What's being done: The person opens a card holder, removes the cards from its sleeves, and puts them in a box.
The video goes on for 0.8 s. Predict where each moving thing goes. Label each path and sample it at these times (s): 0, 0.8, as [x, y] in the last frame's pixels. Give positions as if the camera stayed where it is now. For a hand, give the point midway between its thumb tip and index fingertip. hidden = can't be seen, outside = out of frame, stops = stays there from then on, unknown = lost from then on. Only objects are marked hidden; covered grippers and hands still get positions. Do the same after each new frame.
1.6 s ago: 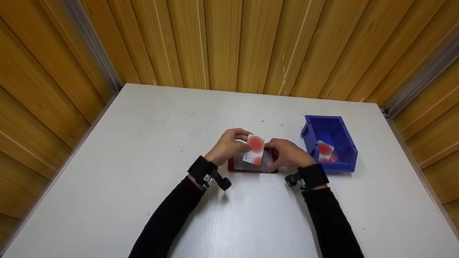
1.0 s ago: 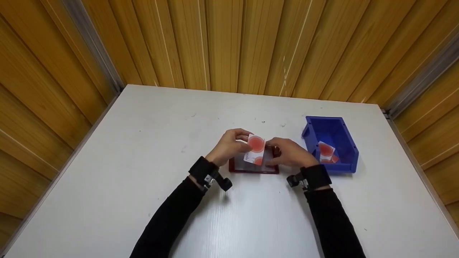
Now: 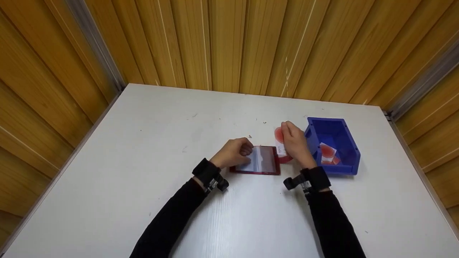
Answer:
white card with red circles: [282, 143] [330, 141]
right hand: [288, 131] [345, 132]

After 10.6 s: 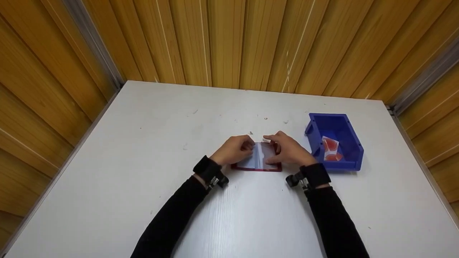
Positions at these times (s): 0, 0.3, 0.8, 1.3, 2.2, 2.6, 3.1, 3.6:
left hand: [256, 152] [257, 151] [257, 152] [256, 152] [256, 151] [254, 139] [251, 154] [248, 155]
right hand: [269, 151] [268, 152] [268, 152] [268, 152] [268, 152] [258, 150] [266, 158] [275, 159]

